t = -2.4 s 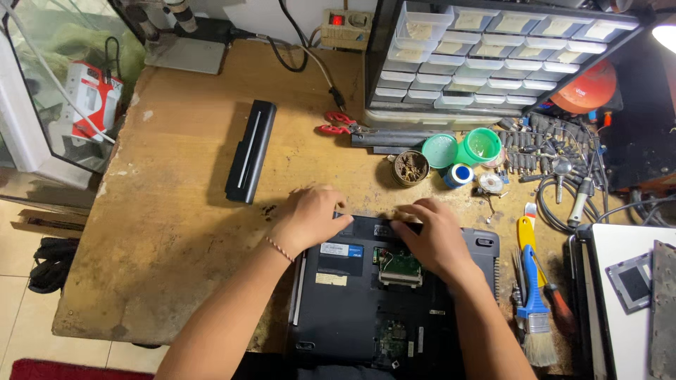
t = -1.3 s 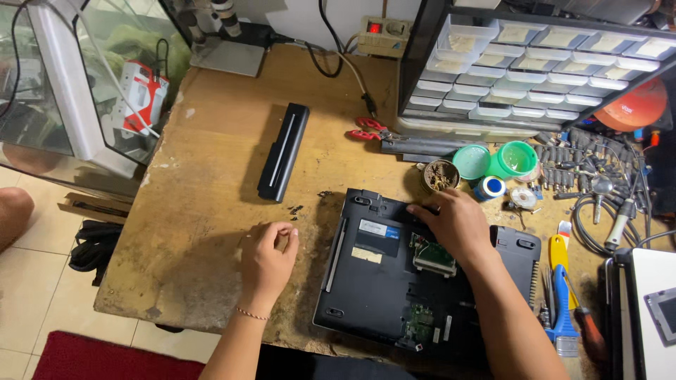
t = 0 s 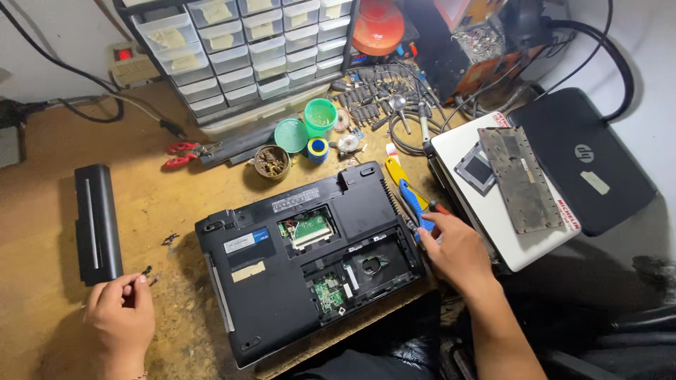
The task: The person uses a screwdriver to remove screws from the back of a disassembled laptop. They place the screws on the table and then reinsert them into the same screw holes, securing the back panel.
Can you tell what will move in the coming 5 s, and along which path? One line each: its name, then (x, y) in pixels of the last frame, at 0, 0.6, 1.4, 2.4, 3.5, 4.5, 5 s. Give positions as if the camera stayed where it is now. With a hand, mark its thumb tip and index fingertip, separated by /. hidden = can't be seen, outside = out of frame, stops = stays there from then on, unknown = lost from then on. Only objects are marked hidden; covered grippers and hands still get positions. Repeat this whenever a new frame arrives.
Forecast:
grey and black precision screwdriver: (421, 245) (422, 245) (437, 263) (331, 318) (352, 295) (350, 260) (354, 259)
left hand: (135, 280)/(139, 274) (137, 284)/(141, 274) (127, 301)/(128, 304) (256, 330)/(234, 336) (259, 334)/(254, 312) (140, 278)/(138, 269) (145, 262)/(147, 268)
right hand: (422, 231)/(423, 217) (420, 242)/(425, 233) (427, 260)/(436, 253) (349, 316)/(363, 307) (363, 295)/(374, 286) (366, 257)/(378, 256) (368, 257)/(378, 257)

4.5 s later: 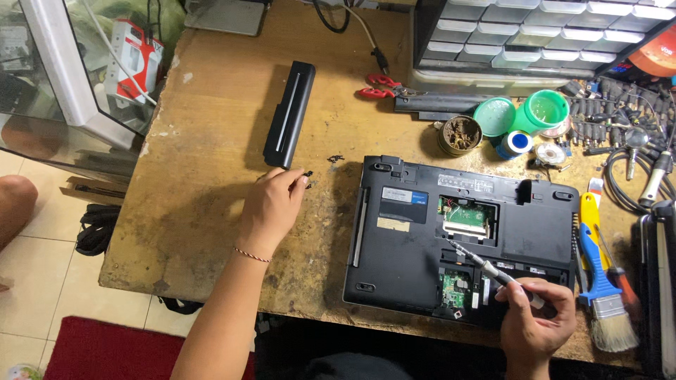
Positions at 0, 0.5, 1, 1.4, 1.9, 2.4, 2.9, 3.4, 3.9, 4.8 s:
grey and black precision screwdriver: (496, 274) (498, 276) (540, 287) (565, 286) (658, 314) (507, 360) (533, 353) (580, 375) (558, 354) (467, 335)
small black screw: hidden hidden (396, 260) hidden hidden hidden hidden hidden (416, 250) (383, 300)
left hand: (304, 180)/(302, 171) (311, 168)/(310, 174) (393, 263)/(390, 263) (442, 300)/(449, 298) (467, 319)/(480, 319) (467, 328)/(478, 316) (465, 289)/(488, 278) (447, 285)/(494, 276) (408, 256)/(415, 252) (370, 301)/(364, 294)
right hand: (514, 283)/(530, 289) (513, 283)/(527, 290) (557, 299)/(572, 304) (581, 300)/(597, 308) (648, 342)/(651, 336) (514, 360)/(511, 320) (535, 355)/(542, 310) (578, 360)/(574, 330) (559, 362)/(561, 319) (464, 345)/(491, 347)

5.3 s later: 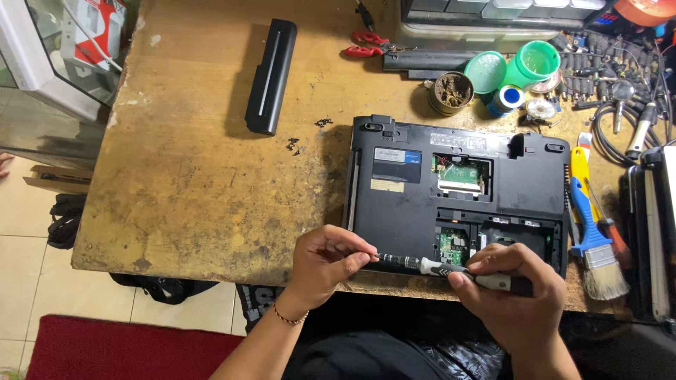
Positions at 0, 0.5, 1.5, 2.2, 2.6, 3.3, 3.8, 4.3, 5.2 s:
grey and black precision screwdriver: (454, 272) (423, 266) (399, 259) (363, 256) (360, 260) (367, 257) (368, 254) (363, 262) hidden
small black screw: (376, 255) (356, 252) hidden hidden hidden hidden hidden hidden hidden
left hand: (368, 256)/(365, 250) (341, 243)/(345, 233) (327, 238)/(339, 237) (349, 265)/(363, 188) (377, 269)/(371, 212) (367, 265)/(365, 206) (386, 277)/(372, 214) (351, 262)/(382, 241) (297, 174)/(295, 155)
right hand: (452, 277)/(478, 276) (416, 271)/(441, 268) (385, 260)/(411, 260) (365, 268)/(367, 225) (362, 275)/(372, 236) (363, 271)/(368, 236) (361, 257)/(383, 228) (362, 269)/(381, 251) (368, 270)/(379, 259)

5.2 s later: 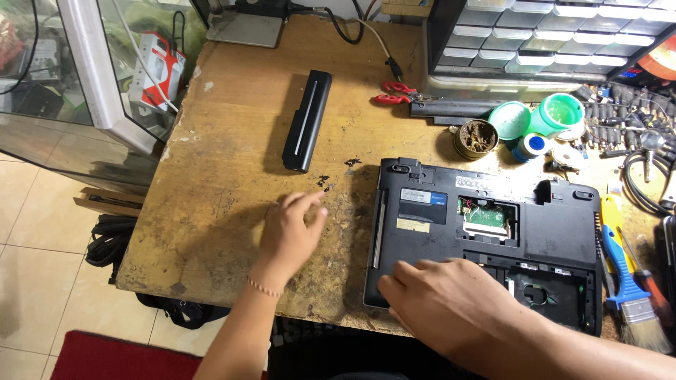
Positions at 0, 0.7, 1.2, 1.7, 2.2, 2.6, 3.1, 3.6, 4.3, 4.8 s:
grey and black precision screwdriver: hidden (392, 296) (448, 306) (520, 319) (526, 339) (542, 343) (543, 350) (520, 340) (493, 331) (479, 327)
small black screw: hidden hidden (332, 233) (399, 289) (448, 310) (456, 314) (474, 314) (470, 312) hidden hidden
left hand: (324, 210)/(323, 191) (317, 183)/(318, 183) (332, 231)/(329, 231) (393, 296)/(381, 289) (442, 316)/(432, 302) (453, 323)/(450, 315) (456, 314)/(463, 299) (454, 314)/(461, 299) (479, 339)/(482, 278) (470, 335)/(492, 253)
right hand: (391, 309)/(402, 298) (385, 305)/(407, 298) (402, 315)/(410, 315) (510, 333)/(536, 320) (525, 347)/(553, 345) (532, 353)/(565, 348) (530, 354)/(555, 358) (511, 343)/(532, 347) (482, 340)/(519, 341) (486, 330)/(496, 324)

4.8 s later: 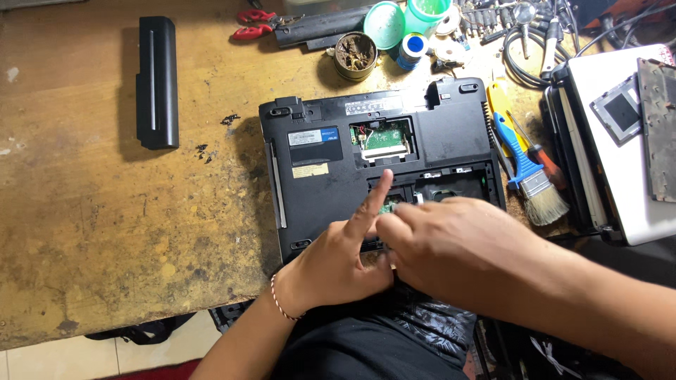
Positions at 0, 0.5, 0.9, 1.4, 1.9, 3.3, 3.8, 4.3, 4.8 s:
grey and black precision screwdriver: (389, 253) (392, 245) (390, 246) (394, 245) (394, 239) (408, 254) (475, 249) (473, 264) (467, 265)
small black screw: hidden hidden hidden hidden hidden hidden (209, 159) (380, 242) (382, 251)
left hand: (386, 262)/(384, 175) (405, 265)/(383, 180) (385, 264)/(392, 178) (397, 257)/(394, 181) (406, 256)/(403, 192) (200, 172)/(196, 159) (200, 158)/(201, 157) (368, 247)/(355, 245) (377, 258)/(359, 257)
right hand: (396, 253)/(403, 245) (387, 251)/(411, 240) (394, 251)/(402, 234) (399, 248)/(403, 233) (390, 259)/(413, 228) (403, 267)/(426, 257) (467, 250)/(493, 246) (476, 276)/(509, 263) (471, 277)/(501, 264)

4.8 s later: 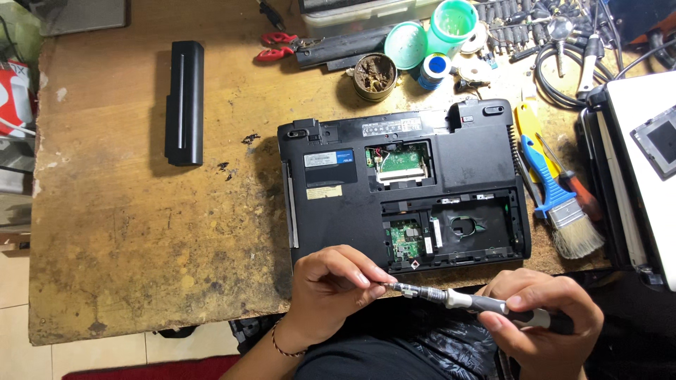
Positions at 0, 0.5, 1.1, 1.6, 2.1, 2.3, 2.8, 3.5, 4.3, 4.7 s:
grey and black precision screwdriver: (478, 304) (486, 275) (439, 256) (409, 251) (393, 249) (388, 249) (395, 251) (405, 255) (397, 242) (405, 251)
small black screw: (388, 284) (405, 252) (394, 244) hidden hidden hidden hidden hidden hidden hidden
left hand: (382, 290)/(363, 289) (381, 260)/(380, 228) (382, 259)/(382, 232) (395, 265)/(382, 212) (400, 260)/(393, 179) (390, 258)/(393, 183) (409, 264)/(401, 191) (399, 260)/(391, 182) (408, 266)/(398, 197) (404, 258)/(398, 193)
right hand: (482, 317)/(516, 307) (466, 285)/(497, 282) (424, 262)/(449, 258) (399, 246)/(445, 251) (393, 249)/(418, 238) (381, 259)/(387, 222) (384, 248)/(413, 219) (401, 261)/(398, 225) (392, 254)/(406, 210) (403, 257)/(411, 209)

